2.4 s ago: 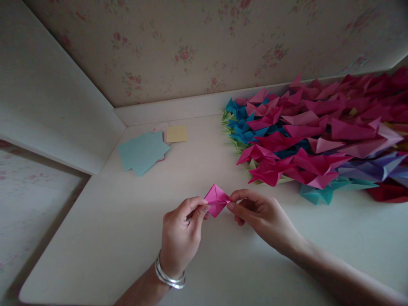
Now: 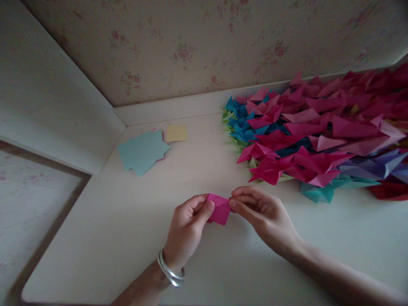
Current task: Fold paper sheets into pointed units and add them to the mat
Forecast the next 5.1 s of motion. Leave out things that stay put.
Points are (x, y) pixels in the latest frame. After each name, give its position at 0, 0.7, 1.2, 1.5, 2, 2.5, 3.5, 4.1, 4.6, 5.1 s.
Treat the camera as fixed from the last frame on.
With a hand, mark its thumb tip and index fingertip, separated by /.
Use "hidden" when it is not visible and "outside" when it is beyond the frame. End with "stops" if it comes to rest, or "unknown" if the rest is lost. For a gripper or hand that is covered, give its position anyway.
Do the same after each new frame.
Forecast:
pink origami paper boat: (219, 209) (220, 213) (224, 204) (225, 213) (229, 216) (222, 207) (221, 213) (226, 210) (229, 217) (230, 211)
left hand: (216, 200)/(222, 200) (212, 203)/(214, 198) (218, 211)/(222, 229) (220, 211)/(228, 210) (219, 223)/(221, 216) (222, 214)/(227, 210) (222, 215)/(226, 211) (222, 209)/(229, 205) (226, 217)/(236, 232) (222, 213)/(228, 225)
right hand: (228, 201)/(231, 197) (232, 203)/(227, 202) (234, 207)/(230, 216) (233, 211)/(224, 213) (240, 209)/(236, 208) (228, 211)/(225, 217) (226, 215)/(225, 229) (232, 205)/(232, 222) (231, 206)/(235, 229) (223, 213)/(229, 234)

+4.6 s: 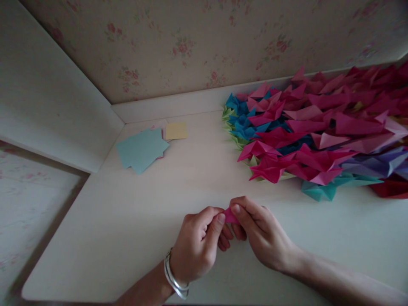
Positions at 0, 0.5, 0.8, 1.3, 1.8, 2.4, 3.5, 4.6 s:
pink origami paper boat: (229, 216) (231, 210) (231, 207) (221, 202) (223, 205) (224, 211) stops
left hand: (226, 216)/(237, 231) (222, 212)/(229, 224) (220, 208)/(228, 212) (210, 203)/(214, 191) (215, 205)/(218, 205) (209, 207)/(218, 210) (215, 205)/(221, 210) (212, 208)/(221, 211)
right hand: (232, 205)/(236, 228) (224, 212)/(230, 233) (225, 210)/(227, 223) (233, 200)/(226, 198) (230, 210)/(224, 205) (234, 204)/(226, 210) (234, 210)/(226, 214) (230, 212)/(221, 214)

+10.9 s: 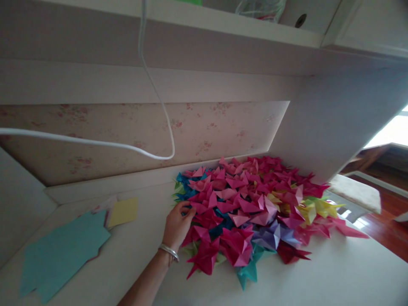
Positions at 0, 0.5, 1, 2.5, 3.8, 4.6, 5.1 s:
light blue paper sheet: (67, 252) (67, 252) (69, 251) outside outside outside outside
left hand: (194, 206)/(192, 204) (138, 237)/(139, 235) (67, 283)/(67, 262) outside/(115, 273) outside/(132, 284) outside/(153, 292) outside/(154, 294)

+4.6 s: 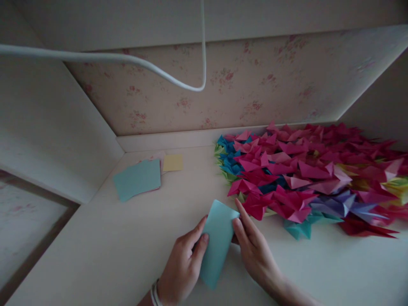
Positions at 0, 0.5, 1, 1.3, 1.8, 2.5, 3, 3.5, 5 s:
light blue paper sheet: (217, 241) (218, 248) (216, 244) (217, 245) (214, 248) (217, 246) (214, 244) (211, 240) (211, 218)
left hand: (208, 235)/(211, 217) (208, 240)/(212, 218) (204, 238)/(211, 217) (206, 240)/(208, 218) (204, 234)/(207, 218) (205, 235)/(207, 217) (201, 233)/(206, 216) (197, 229)/(200, 212) (201, 228)/(201, 214)
right hand: (235, 218)/(233, 202) (223, 227)/(231, 202) (232, 218)/(225, 209) (233, 216)/(226, 213) (230, 217)/(220, 213) (217, 222)/(213, 230) (230, 210)/(231, 231) (220, 220)/(223, 241) (214, 226)/(213, 245)

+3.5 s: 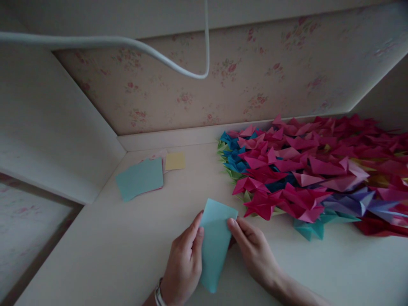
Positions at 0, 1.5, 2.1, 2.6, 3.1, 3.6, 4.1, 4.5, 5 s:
light blue paper sheet: (216, 242) (216, 219) (222, 226) (218, 218) (222, 225) (215, 221) (222, 223) (217, 220) (211, 218)
left hand: (201, 230)/(204, 213) (206, 230)/(206, 215) (205, 234)/(209, 219) (201, 231)/(200, 216) (207, 237)/(213, 222) (201, 231)/(202, 217) (200, 254)/(203, 220) (209, 240)/(211, 252) (204, 231)/(204, 242)
right hand: (226, 221)/(229, 243) (220, 228)/(219, 247) (240, 207)/(237, 225) (209, 250)/(212, 269) (233, 214)/(230, 233) (248, 211)/(244, 199) (233, 230)/(229, 226) (227, 232)/(225, 250) (225, 231)/(224, 235)

